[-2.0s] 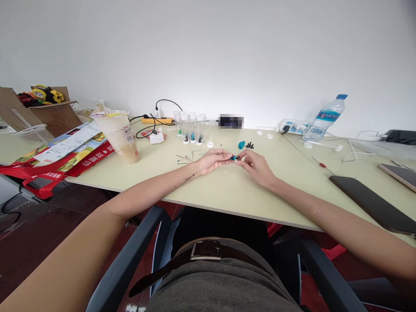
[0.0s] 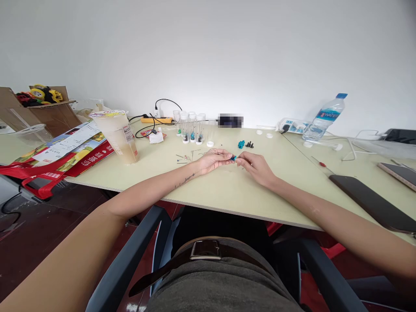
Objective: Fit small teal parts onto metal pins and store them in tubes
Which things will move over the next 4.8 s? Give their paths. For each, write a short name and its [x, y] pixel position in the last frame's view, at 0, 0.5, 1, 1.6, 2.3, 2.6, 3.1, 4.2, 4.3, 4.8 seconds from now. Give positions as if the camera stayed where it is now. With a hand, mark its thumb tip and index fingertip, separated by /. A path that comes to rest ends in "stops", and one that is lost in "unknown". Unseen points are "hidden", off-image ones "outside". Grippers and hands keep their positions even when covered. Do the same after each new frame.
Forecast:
right hand: [238, 160]/[239, 165] [238, 160]/[239, 162] [238, 160]/[239, 165] [237, 161]/[238, 162] [246, 154]/[240, 164] [248, 153]/[239, 162] [247, 154]/[238, 162] [239, 159]/[238, 165] stops

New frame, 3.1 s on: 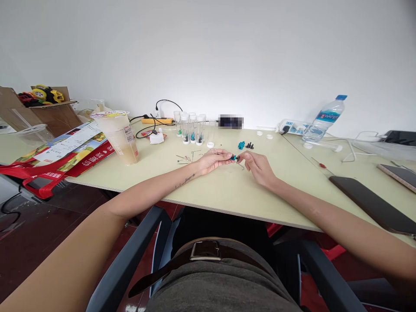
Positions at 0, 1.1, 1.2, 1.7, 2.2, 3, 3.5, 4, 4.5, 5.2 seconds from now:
right hand: [247, 155]/[238, 163] [239, 160]/[239, 166] [239, 160]/[238, 165] [237, 161]/[238, 162] [238, 161]/[238, 164] [238, 160]/[238, 168] [240, 158]/[238, 166] [238, 160]/[238, 164] stops

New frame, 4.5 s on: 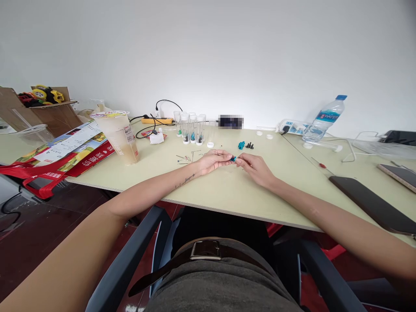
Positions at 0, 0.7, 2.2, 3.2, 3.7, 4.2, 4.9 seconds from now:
teal part with black tip on a pin: [234, 159] [234, 159] [234, 156] [231, 151] [239, 157] [231, 154] [229, 120]
left hand: [231, 157]/[232, 157] [231, 157]/[232, 157] [229, 154]/[230, 154] [228, 150]/[230, 149] [238, 157]/[238, 157] [235, 150]/[240, 154] [219, 123]/[214, 114]
right hand: [238, 160]/[238, 165] [238, 161]/[238, 166] [245, 155]/[237, 162] [247, 154]/[235, 161] [240, 159]/[240, 166] [250, 140]/[242, 144] [242, 105]/[236, 109]

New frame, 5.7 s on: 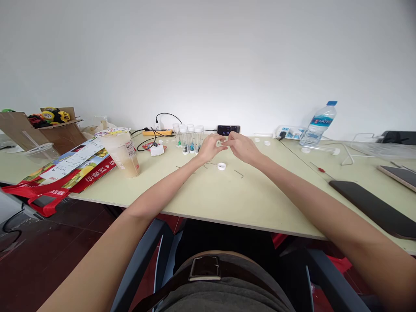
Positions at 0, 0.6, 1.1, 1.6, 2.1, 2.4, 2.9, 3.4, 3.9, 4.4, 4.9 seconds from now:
teal part with black tip on a pin: [217, 143] [213, 151] [219, 156] [223, 158] [217, 151] [213, 151] [216, 156] [218, 153] [219, 156] [220, 159] [222, 161]
clear tube with white base: [216, 146] [212, 145] [219, 150] [224, 151] [217, 145] [213, 145] [216, 150] [218, 148] [219, 149] [223, 151] [224, 152]
small metal hex key: [239, 173] [238, 173] [233, 144] [227, 137] hidden hidden hidden hidden hidden hidden hidden
white tube cap: [267, 143] [267, 143] [267, 143] [267, 143] [267, 143] [267, 143] [267, 143] [266, 142] [253, 141] [233, 138] [228, 138]
left hand: [228, 146]/[227, 142] [215, 137]/[212, 131] [222, 140]/[221, 142] [229, 144]/[224, 134] [220, 137]/[215, 128] [215, 134]/[214, 134] [219, 141]/[219, 141] [221, 155]/[218, 146] [222, 154]/[218, 150] [225, 155]/[223, 152] [226, 156]/[225, 152]
right hand: [233, 145]/[223, 146] [243, 171]/[243, 171] [236, 150]/[233, 147] [230, 132]/[231, 132] [229, 138]/[226, 138] [221, 166]/[221, 164] [226, 163]/[234, 165] [262, 149]/[268, 142] [264, 149]/[266, 148] [235, 133]/[234, 138] [226, 142]/[223, 138]

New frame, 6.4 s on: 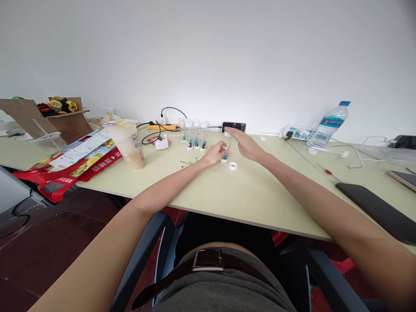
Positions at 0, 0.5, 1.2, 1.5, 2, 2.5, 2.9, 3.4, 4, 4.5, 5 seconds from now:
teal part with black tip on a pin: [225, 157] [222, 155] [214, 147] stops
clear tube with white base: [226, 147] [225, 147] [219, 138] stops
white tube cap: [228, 133] [226, 133] [216, 127] stops
small teal part: hidden hidden hidden hidden [243, 152] [243, 152] [240, 155] [238, 160] stops
thin metal pin: hidden hidden hidden hidden hidden hidden [218, 151] [236, 150] [242, 156] stops
left hand: [229, 151]/[227, 148] [227, 150]/[225, 146] [207, 143]/[204, 148] [196, 158]/[195, 157] [199, 155]/[200, 157] [212, 148]/[214, 146] [223, 147]/[222, 144] [233, 148]/[231, 148] [237, 160]/[240, 159] stops
right hand: [240, 140]/[227, 126] [240, 138]/[227, 125] [241, 155]/[229, 151] [245, 154]/[235, 149] [258, 151]/[252, 146] [251, 154]/[243, 150] [248, 154]/[241, 152] [240, 154]/[239, 149] [247, 149]/[243, 152] [247, 151]/[241, 154] [248, 150]/[241, 149]

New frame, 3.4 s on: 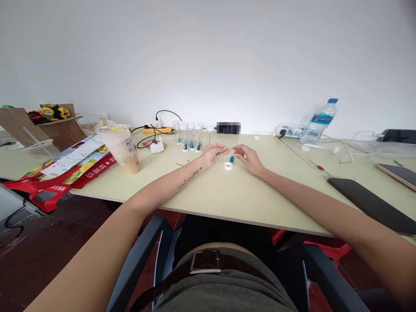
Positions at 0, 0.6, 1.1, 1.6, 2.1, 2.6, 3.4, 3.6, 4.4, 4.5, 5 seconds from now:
thin metal pin: [230, 150] [236, 155] [236, 156] [236, 156] [237, 159] [238, 163] stops
thin metal pin: hidden hidden hidden hidden hidden [197, 159] [230, 146] [233, 149] [233, 154] [233, 153] [229, 152]
left hand: [227, 148]/[225, 148] [232, 160]/[234, 159] [233, 162]/[237, 161] [233, 162]/[236, 160] [221, 154]/[223, 153] [197, 158]/[197, 156] [221, 144]/[222, 143] [229, 147]/[229, 146] [232, 162]/[234, 160] [232, 162]/[234, 160] [228, 160]/[230, 159]
right hand: [235, 154]/[233, 149] [240, 148]/[237, 151] [240, 150]/[235, 153] [242, 149]/[236, 149] [238, 156]/[233, 158] [240, 154]/[234, 154] [238, 151]/[237, 141] [239, 150]/[235, 149] [239, 149]/[235, 153] [239, 149]/[235, 153] [237, 151]/[232, 146]

